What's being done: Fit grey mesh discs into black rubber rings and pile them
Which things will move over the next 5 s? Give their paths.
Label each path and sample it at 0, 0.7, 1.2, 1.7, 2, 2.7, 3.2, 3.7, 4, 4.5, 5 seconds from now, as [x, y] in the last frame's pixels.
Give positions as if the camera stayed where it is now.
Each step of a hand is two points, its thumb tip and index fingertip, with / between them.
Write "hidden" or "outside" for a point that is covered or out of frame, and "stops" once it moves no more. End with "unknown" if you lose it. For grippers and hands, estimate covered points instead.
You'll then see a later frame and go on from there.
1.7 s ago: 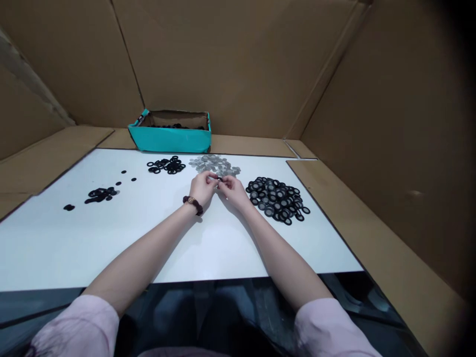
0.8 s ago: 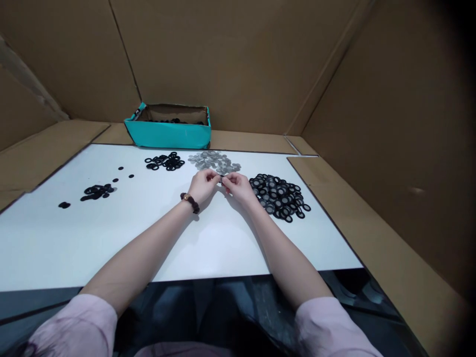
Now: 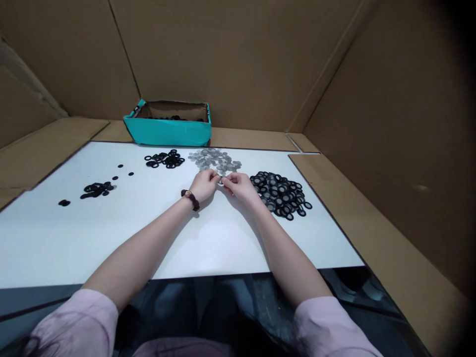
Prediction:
left hand: [219, 178]/[217, 183] [218, 183]/[210, 184] [225, 189]/[216, 191] [220, 185]/[215, 187] [223, 184]/[214, 186] [223, 185]/[218, 185] [222, 185]/[217, 188] [223, 180]/[218, 184] [220, 186]/[217, 189] [221, 180]/[218, 183] [223, 179]/[219, 182]
right hand: [220, 179]/[226, 186] [218, 181]/[223, 188] [217, 176]/[226, 188] [218, 181]/[229, 191] [219, 178]/[223, 180] [222, 179]/[224, 180] [220, 182]/[224, 186] [224, 177]/[220, 177] [222, 180]/[221, 182] [222, 179]/[225, 176] [225, 178]/[221, 174]

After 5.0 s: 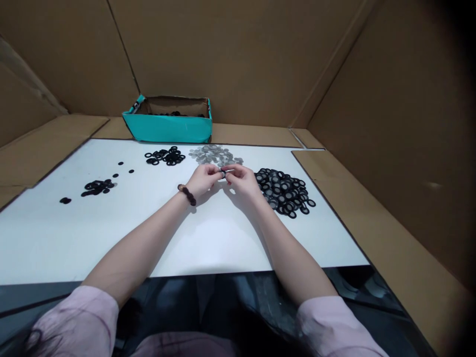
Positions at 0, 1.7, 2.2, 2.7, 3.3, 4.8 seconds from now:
left hand: [224, 176]/[219, 179] [226, 178]/[224, 178] [224, 180]/[219, 182] [224, 183]/[218, 184] [224, 183]/[218, 184] [221, 188]/[223, 190]
right hand: [226, 175]/[222, 171] [225, 177]/[218, 174] [223, 174]/[216, 175] [222, 176]/[217, 177] [221, 177]/[219, 177] [222, 182]/[215, 181]

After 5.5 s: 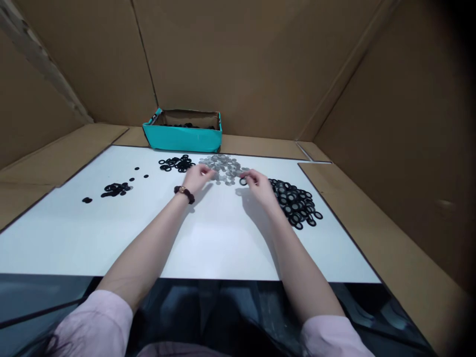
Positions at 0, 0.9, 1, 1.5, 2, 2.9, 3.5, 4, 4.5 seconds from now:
black rubber ring: hidden [226, 181] [230, 181] [237, 180] [232, 177] [233, 179] [228, 179] [228, 183] [229, 182]
grey mesh disc: hidden hidden hidden hidden hidden [208, 168] [226, 176] [228, 182] [229, 182]
left hand: [213, 173]/[211, 177] [224, 178]/[223, 177] [229, 181]/[230, 181] [213, 176]/[216, 175] [211, 174]/[214, 173] [208, 171]/[211, 171] [224, 182]/[227, 179] [226, 182]/[225, 186] [225, 181]/[225, 184]
right hand: [248, 179]/[239, 179] [230, 180]/[230, 183] [231, 180]/[232, 184] [238, 178]/[237, 182] [233, 174]/[232, 179] [234, 176]/[234, 182] [227, 181]/[230, 186] stops

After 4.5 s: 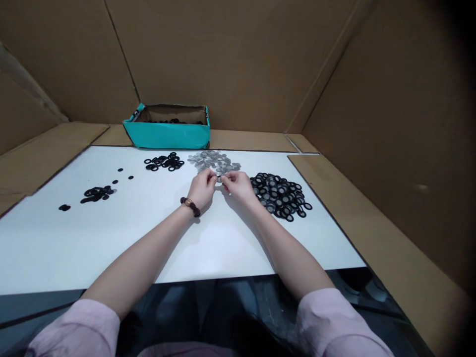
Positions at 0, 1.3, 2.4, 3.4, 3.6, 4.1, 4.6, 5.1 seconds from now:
black rubber ring: [219, 179] [218, 186] [218, 187] [218, 184] [220, 189] [217, 184] stops
left hand: [215, 178]/[216, 181] [217, 182]/[213, 188] [219, 187]/[210, 190] [220, 184]/[214, 189] [221, 191]/[218, 194] [220, 184]/[212, 188] [219, 186]/[214, 189] [219, 184]/[214, 186]

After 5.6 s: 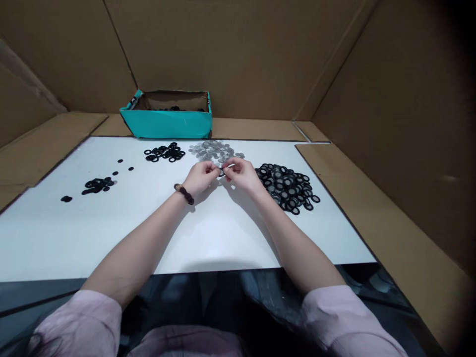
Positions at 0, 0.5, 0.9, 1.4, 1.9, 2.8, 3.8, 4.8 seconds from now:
black rubber ring: [221, 173] [220, 170] [222, 168] [222, 172] [221, 175] [222, 178] [251, 163] hidden
grey mesh disc: [221, 173] [220, 170] [222, 168] hidden hidden hidden [251, 163] hidden
left hand: [220, 172]/[216, 176] [222, 172]/[216, 177] [221, 168]/[218, 172] [222, 174]/[223, 176] [224, 177]/[225, 178] [225, 183]/[224, 183] [155, 149]/[156, 149] [208, 164]/[209, 160]
right hand: [223, 170]/[223, 169] [221, 169]/[217, 168] [221, 167]/[220, 164] [222, 171]/[217, 170] [221, 174]/[216, 173] [220, 174]/[218, 176] [256, 158]/[251, 160] [239, 160]/[238, 166]

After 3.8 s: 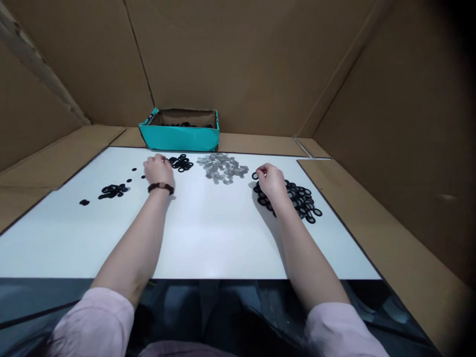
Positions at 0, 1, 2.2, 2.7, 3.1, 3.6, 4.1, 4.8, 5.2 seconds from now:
black rubber ring: hidden [244, 174] [231, 180] [230, 181] [230, 181] [230, 187] [229, 187] stops
grey mesh disc: hidden hidden [226, 174] [228, 180] [230, 180] [231, 185] stops
left hand: [167, 159]/[168, 159] [215, 175]/[216, 171] [225, 177]/[227, 173] [228, 184]/[229, 185] [226, 181]/[226, 184] [228, 186]/[228, 187] [227, 185]/[225, 190] stops
right hand: [260, 171]/[255, 172] [244, 172]/[243, 178] [232, 176]/[233, 184] [231, 185]/[231, 188] [233, 183]/[233, 189] [229, 187]/[232, 192] [227, 186]/[234, 192] [225, 184]/[235, 192] [226, 180]/[234, 191]

